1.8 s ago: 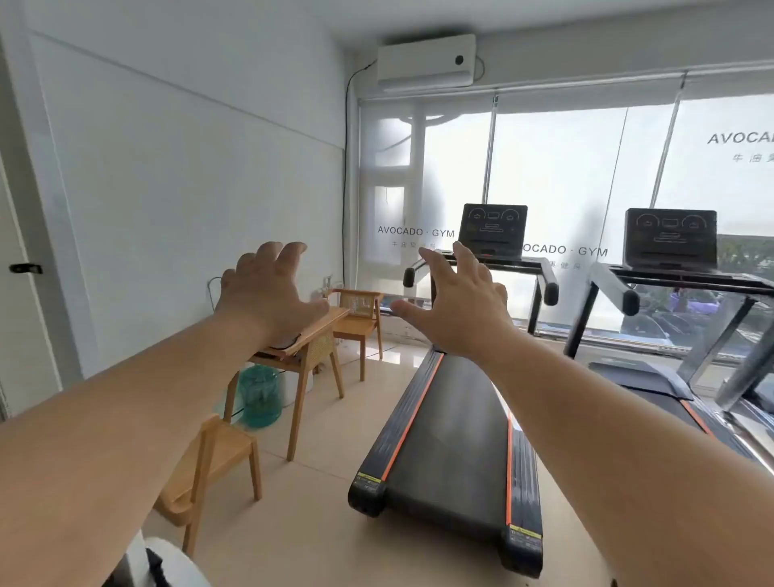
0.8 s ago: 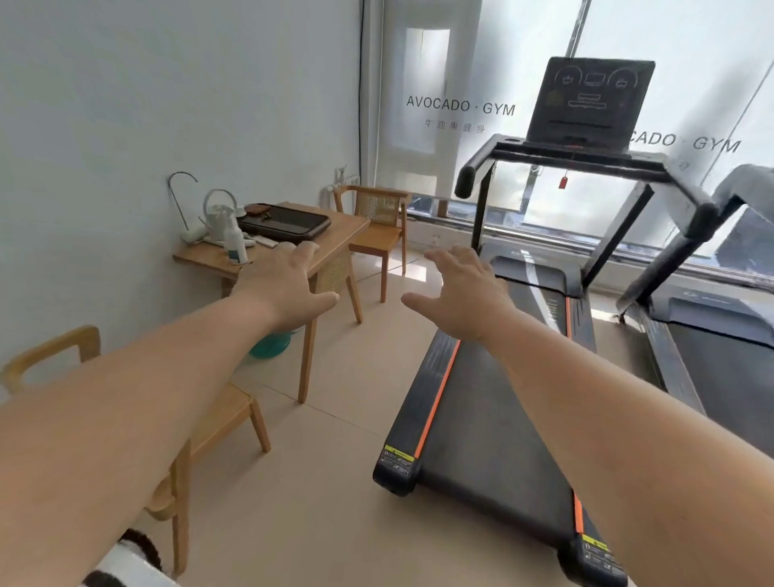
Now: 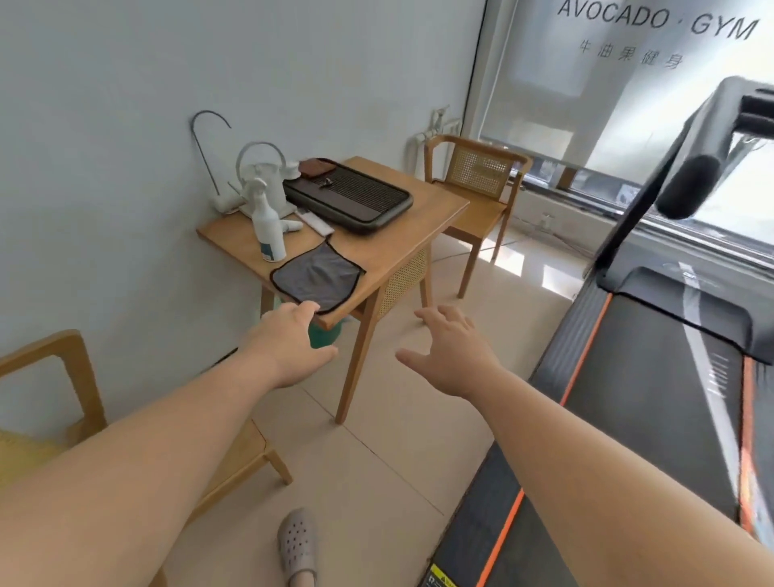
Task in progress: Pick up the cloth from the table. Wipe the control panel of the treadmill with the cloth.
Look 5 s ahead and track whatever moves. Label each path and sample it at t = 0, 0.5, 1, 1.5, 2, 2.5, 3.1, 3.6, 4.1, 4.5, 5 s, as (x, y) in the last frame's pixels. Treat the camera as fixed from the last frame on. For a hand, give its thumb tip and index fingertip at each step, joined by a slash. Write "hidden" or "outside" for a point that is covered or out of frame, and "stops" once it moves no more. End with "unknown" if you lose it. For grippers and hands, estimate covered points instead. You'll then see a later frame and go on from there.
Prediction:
gray and yellow cleaning cloth: (318, 276) (318, 276) (318, 276) (325, 261) (403, 270) (581, 290) outside outside outside outside outside
left hand: (339, 347)/(318, 306) (313, 295)/(304, 281) (322, 294)/(314, 286) (345, 277)/(333, 271) (405, 260)/(408, 259) (592, 274)/(595, 276) outside outside outside outside outside
right hand: (396, 348)/(417, 305) (348, 290)/(365, 274) (363, 279)/(349, 275) (362, 260)/(357, 260) (418, 254)/(412, 247) (598, 272)/(603, 271) outside outside outside outside outside

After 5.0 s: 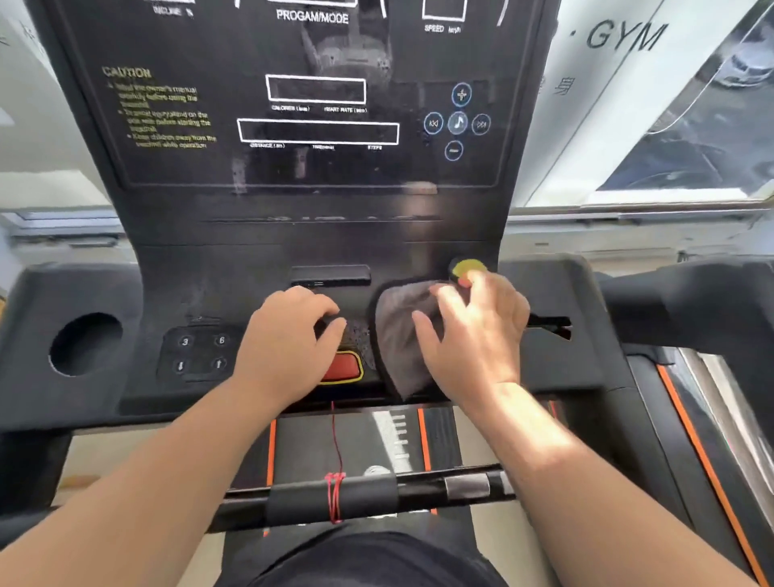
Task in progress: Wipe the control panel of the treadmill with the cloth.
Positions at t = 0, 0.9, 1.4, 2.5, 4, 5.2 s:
gray and yellow cleaning cloth: (426, 333) (447, 326) (441, 339) (447, 339) (314, 333) (291, 343)
left hand: (340, 320)/(333, 322) (246, 375)/(195, 328) (272, 395)/(199, 329) (262, 397)/(184, 331) (204, 416)/(140, 344) (172, 418)/(138, 344)
right hand: (425, 315)/(444, 308) (402, 335)/(438, 292) (403, 356)/(428, 315) (408, 360)/(429, 318) (274, 355)/(298, 310) (234, 347)/(304, 298)

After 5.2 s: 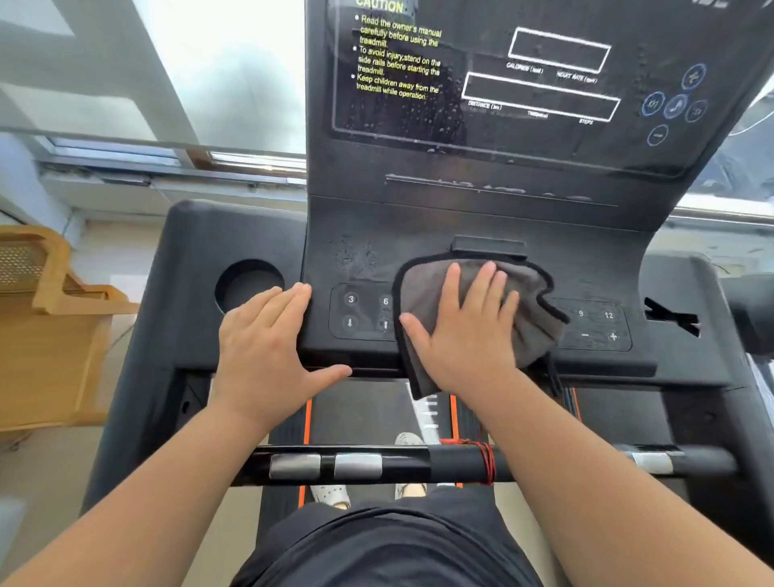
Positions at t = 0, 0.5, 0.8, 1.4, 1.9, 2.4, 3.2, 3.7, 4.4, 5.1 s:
gray and yellow cleaning cloth: (472, 312) (448, 313) (358, 294) (352, 295) (355, 297) (375, 270) (367, 321) (362, 326) (373, 327) (351, 302)
left hand: (347, 373)/(301, 296) (330, 374)/(290, 315) (325, 361)/(286, 334) (310, 370)/(289, 343) (307, 371)/(290, 343) (308, 366)/(292, 342) (311, 366)/(294, 343) (299, 356)/(292, 346) (304, 352)/(294, 336) (303, 352)/(286, 352)
right hand: (408, 310)/(458, 268) (398, 324)/(438, 273) (307, 310)/(315, 254) (305, 314)/(301, 261) (307, 314)/(313, 255) (322, 285)/(345, 224) (332, 356)/(317, 301) (343, 374)/(315, 324) (357, 366)/(331, 318) (309, 306)/(315, 252)

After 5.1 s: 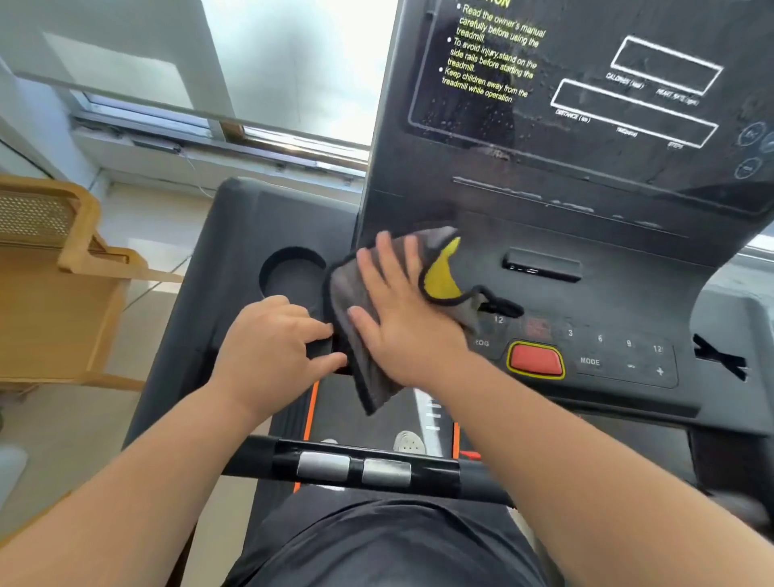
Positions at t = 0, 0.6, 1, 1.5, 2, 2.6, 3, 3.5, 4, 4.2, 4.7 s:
gray and yellow cleaning cloth: (397, 305) (437, 339) (413, 345) (440, 336) (434, 250) (450, 328) (412, 323) (416, 324) (419, 324) (496, 321) (486, 292)
left hand: (347, 352)/(325, 349) (352, 356)/(332, 334) (350, 352)/(338, 341) (398, 344)/(369, 304) (354, 264)/(352, 264) (318, 363)/(330, 339) (306, 369)/(324, 351) (303, 369)/(325, 356) (302, 365)/(322, 358) (307, 359)/(326, 354) (298, 363)/(316, 360)
right hand: (355, 304)/(366, 248) (397, 343)/(413, 285) (373, 355)/(380, 298) (416, 299)/(431, 298) (540, 253)/(527, 254) (362, 339)/(378, 273) (327, 328)/(323, 279) (340, 325)/(344, 269) (347, 322)/(355, 266) (430, 296)/(474, 253) (410, 274)/(453, 226)

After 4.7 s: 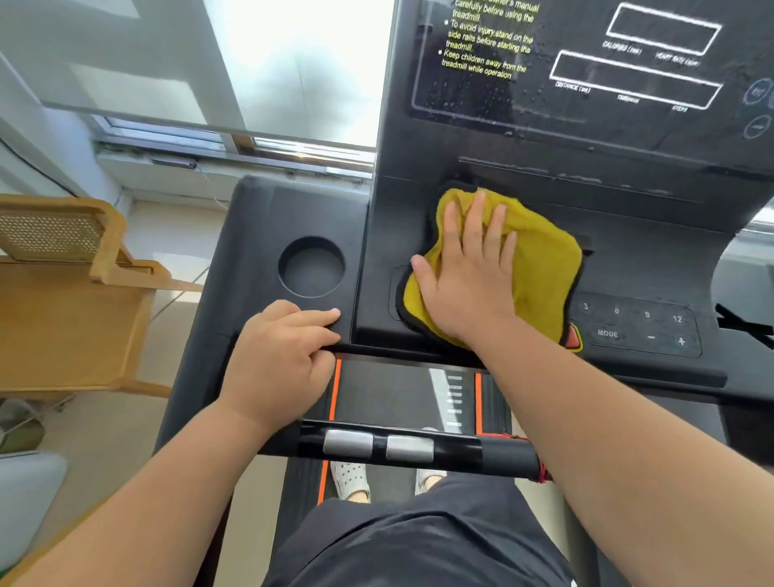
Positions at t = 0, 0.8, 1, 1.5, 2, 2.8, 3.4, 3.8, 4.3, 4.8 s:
gray and yellow cleaning cloth: (496, 269) (478, 306) (561, 322) (613, 337) (646, 339) (651, 343) (673, 347) (664, 348) (653, 338) (652, 311)
left hand: (318, 343)/(335, 341) (344, 346)/(358, 317) (400, 351)/(413, 317) (461, 354)/(466, 325) (489, 347)/(482, 321) (498, 331)/(486, 320) (502, 324)/(490, 320) (499, 331)/(488, 320) (501, 319)/(487, 323) (496, 304)/(482, 292)
right hand: (420, 256)/(460, 207) (405, 307)/(418, 253) (493, 314)/(515, 261) (555, 335)/(550, 290) (590, 341)/(576, 293) (585, 353)/(572, 302) (608, 379)/(600, 322) (590, 398)/(581, 332) (596, 370)/(583, 313) (599, 301)/(599, 249)

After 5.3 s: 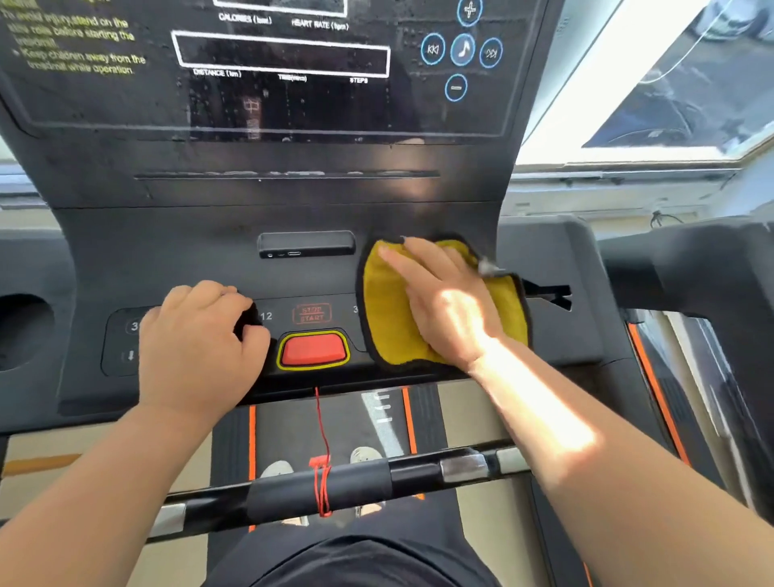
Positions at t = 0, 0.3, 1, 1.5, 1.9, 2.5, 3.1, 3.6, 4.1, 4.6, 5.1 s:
gray and yellow cleaning cloth: (440, 303) (446, 287) (417, 257) (422, 243) (444, 274) (422, 268) (269, 262) (251, 279) (156, 244) (94, 139) outside
left hand: (246, 322)/(243, 313) (253, 324)/(243, 315) (254, 324)/(240, 316) (250, 324)/(242, 316) (250, 326)/(242, 318) (250, 324)/(242, 316) (148, 327)/(153, 310) (55, 354)/(85, 327) (19, 369)/(69, 335) (30, 267)/(24, 184) (59, 236)/(21, 140)
right hand: (417, 283)/(396, 245) (399, 282)/(466, 208) (351, 288)/(383, 211) (349, 278)/(399, 193) (384, 289)/(446, 220) (361, 278)/(413, 217) (191, 317)/(190, 256) (162, 326)/(188, 253) (96, 301)/(83, 232) (75, 200)/(9, 91) (68, 103)/outside

